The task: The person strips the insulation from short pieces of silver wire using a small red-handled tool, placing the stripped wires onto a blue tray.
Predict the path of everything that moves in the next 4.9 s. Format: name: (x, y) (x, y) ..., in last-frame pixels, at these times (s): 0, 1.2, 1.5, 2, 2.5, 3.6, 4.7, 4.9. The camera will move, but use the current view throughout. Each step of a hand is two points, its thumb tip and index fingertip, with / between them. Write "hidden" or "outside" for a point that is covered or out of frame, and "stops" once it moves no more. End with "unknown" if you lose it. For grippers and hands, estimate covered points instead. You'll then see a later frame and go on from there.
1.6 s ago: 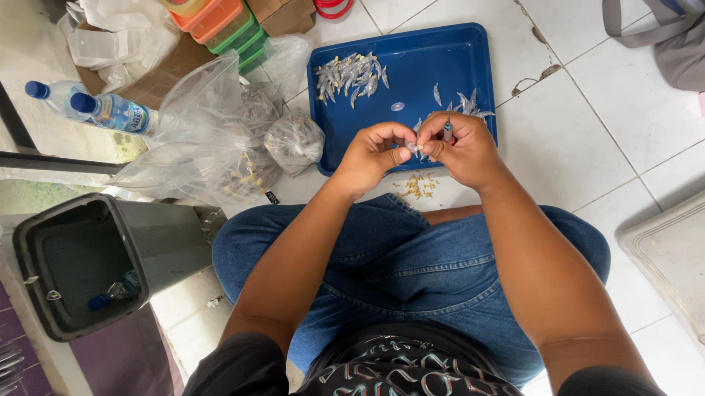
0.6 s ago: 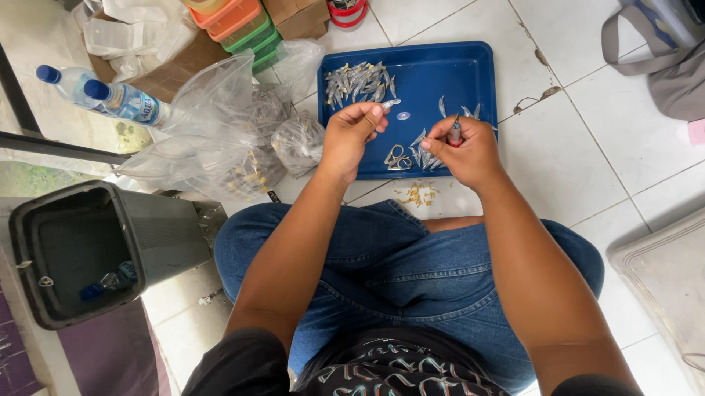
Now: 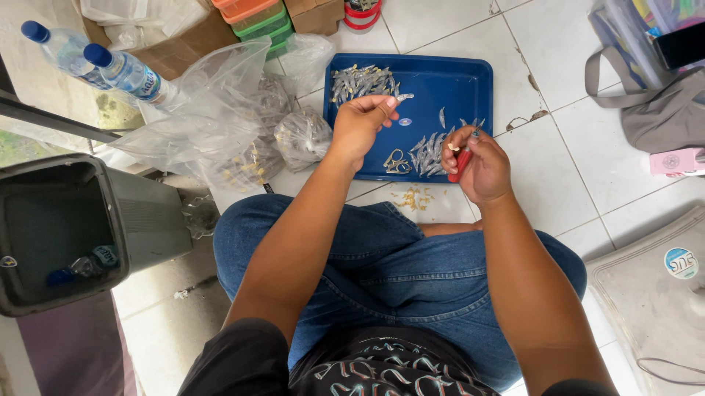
small red-handled cutting tool: (463, 157) (445, 160) (430, 177) (428, 181) (470, 142) (482, 136) (490, 124) (467, 133)
short silver wire piece: (402, 98) (403, 104) (404, 104) (408, 109) (432, 136) hidden hidden hidden
left hand: (396, 98)/(398, 103) (395, 110)/(400, 105) (396, 112)/(402, 106) (399, 116)/(404, 111) (424, 136)/(429, 134) (367, 127)/(374, 107) (408, 125)/(425, 121) (416, 122)/(423, 112)
right hand: (466, 145)/(454, 148) (421, 173)/(424, 165) (418, 184)/(424, 192) (426, 188)/(420, 192) (438, 140)/(442, 128) (472, 142)/(473, 133) (480, 118)/(484, 98) (455, 130)/(454, 114)

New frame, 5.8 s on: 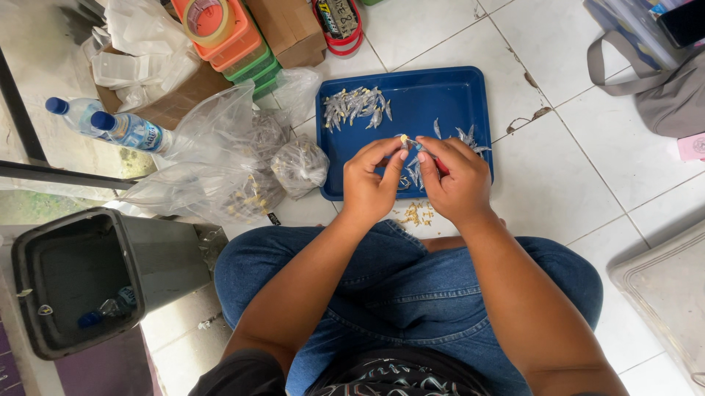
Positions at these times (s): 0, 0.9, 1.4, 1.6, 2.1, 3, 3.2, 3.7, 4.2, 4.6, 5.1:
small red-handled cutting tool: (430, 156) (453, 134) (455, 171) (457, 161) (451, 156) (466, 149) (462, 145) (457, 145) (484, 151) (457, 155) (423, 195)
short silver wire piece: (402, 146) (392, 151) (411, 175) (424, 162) (400, 144) (389, 132) (398, 136) (417, 151) hidden hidden hidden
left hand: (402, 151)/(404, 139) (380, 145)/(397, 151) (409, 162)/(422, 177) (424, 169)/(428, 167) (401, 143)/(393, 153) (388, 136)/(382, 129) (395, 138)/(390, 131) (417, 155)/(409, 142) (337, 112)/(338, 108) (308, 103)/(313, 100) (352, 117)/(353, 115)
right hand: (425, 151)/(418, 139) (465, 130)/(450, 133) (417, 168)/(421, 168) (435, 150)/(438, 156) (441, 155)/(438, 156) (442, 142)/(441, 164) (438, 140)/(433, 142) (429, 151)/(432, 145) (476, 160)/(474, 158) (451, 161)/(447, 166) (423, 211)/(426, 212)

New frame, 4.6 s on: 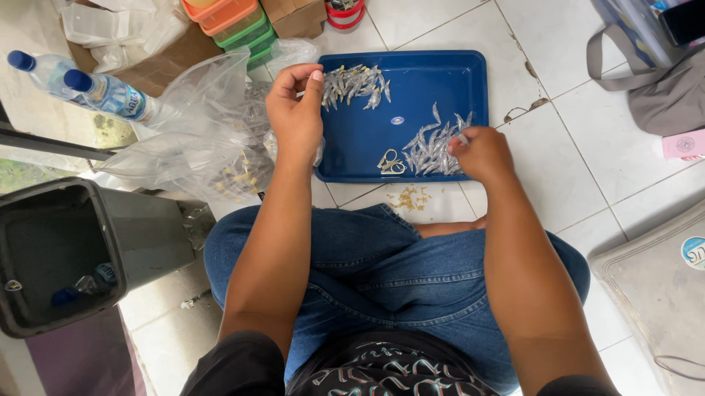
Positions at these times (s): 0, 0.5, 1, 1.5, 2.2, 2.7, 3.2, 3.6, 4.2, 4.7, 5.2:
small red-handled cutting tool: (462, 140) (424, 179) (430, 165) (434, 128) (437, 151) (424, 165) (422, 167) (418, 135) (419, 130) (422, 131) (427, 129)
short silver wire piece: hidden hidden hidden (388, 79) (395, 125) (382, 116) (376, 112) (382, 116) (402, 124) (408, 129) (402, 126)
left hand: (316, 72)/(321, 70) (354, 94)/(356, 92) (384, 113)/(382, 95) (387, 85)/(384, 62) (389, 124)/(401, 114) (384, 122)/(386, 104) (378, 118)/(379, 102) (386, 123)/(387, 104) (407, 133)/(405, 119) (415, 135)/(410, 122) (397, 125)/(406, 123)
right hand: (454, 146)/(450, 151) (422, 195)/(425, 196) (429, 174)/(425, 178) (439, 133)/(431, 127) (422, 163)/(422, 159) (417, 187)/(421, 183) (428, 180)/(422, 182) (421, 143)/(411, 141) (423, 134)/(415, 126) (426, 133)/(415, 125) (434, 129)/(423, 122)

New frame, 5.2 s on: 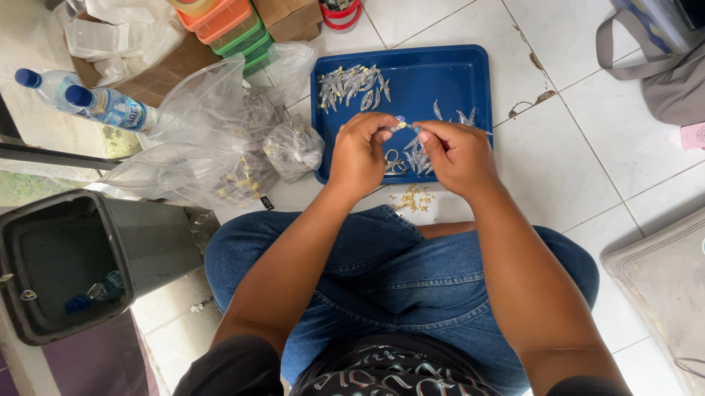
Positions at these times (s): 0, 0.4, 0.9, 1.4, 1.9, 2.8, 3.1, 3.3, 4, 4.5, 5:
small red-handled cutting tool: (418, 130) (428, 136) (445, 159) (453, 137) (438, 131) (459, 139) (468, 125) (465, 126) (463, 129) (465, 126) (442, 145)
short silver wire piece: (393, 128) (391, 139) (402, 153) (416, 146) (408, 143) (403, 128) (400, 121) (400, 124) (393, 129) stops
left hand: (388, 127)/(397, 124) (382, 128)/(398, 134) (398, 147)/(410, 152) (417, 151)/(416, 139) (407, 139)/(409, 145) (399, 130)/(401, 136) (399, 127)/(396, 120) (394, 124)/(398, 122) (387, 119)/(394, 121) stops
right hand: (425, 130)/(414, 123) (434, 128)/(427, 147) (410, 152)/(408, 152) (424, 134)/(428, 135) (423, 139)/(422, 148) (453, 129)/(450, 134) (440, 134)/(456, 137) (436, 131)/(444, 127) (426, 143)/(439, 134) (430, 136)/(442, 130) (421, 158)/(416, 148)

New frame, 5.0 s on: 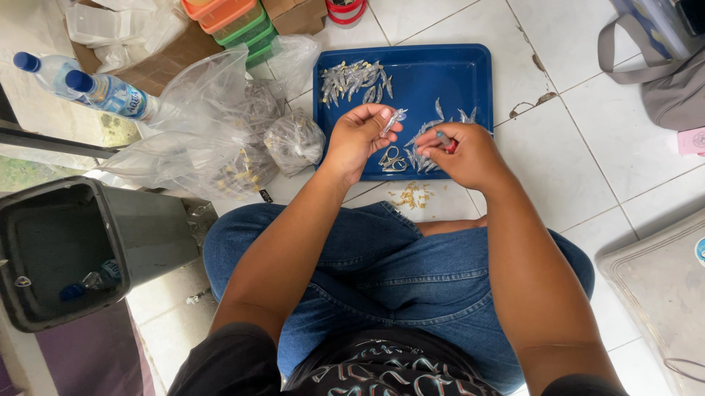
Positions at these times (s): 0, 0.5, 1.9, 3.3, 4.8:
small red-handled cutting tool: (445, 141) (427, 168) (498, 114) (469, 114) (448, 110)
left hand: (388, 110)/(395, 112) (383, 106)/(389, 107) (371, 99)/(374, 100) (370, 105)/(382, 101) (383, 128)/(387, 112)
right hand: (424, 154)/(419, 143) (425, 190)/(429, 188) (480, 123)/(478, 116) (453, 121)/(453, 110) (445, 116)/(434, 112)

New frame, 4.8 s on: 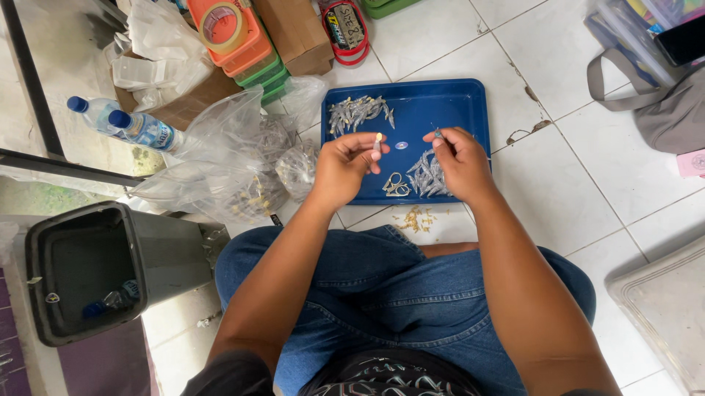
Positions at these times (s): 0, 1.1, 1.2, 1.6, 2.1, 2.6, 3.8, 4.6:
small red-handled cutting tool: (439, 136) (411, 155) (411, 154) (414, 153) (414, 152) (441, 157) (442, 157) (450, 151)
short silver wire piece: (377, 144) (395, 151) (397, 152) (401, 152) (392, 151) (395, 162) (387, 144) (380, 134)
left hand: (380, 153)/(383, 139) (403, 157)/(398, 143) (404, 159)/(398, 146) (407, 159)/(403, 147) (381, 148)/(394, 147) (394, 158)/(408, 162) (388, 145)/(385, 147) (385, 138)/(379, 130)
right hand: (437, 142)/(427, 139) (410, 154)/(404, 144) (413, 154)/(405, 144) (415, 152)/(407, 144) (415, 151)/(411, 147) (411, 156)/(413, 144) (433, 152)/(432, 158) (427, 152)/(436, 155)

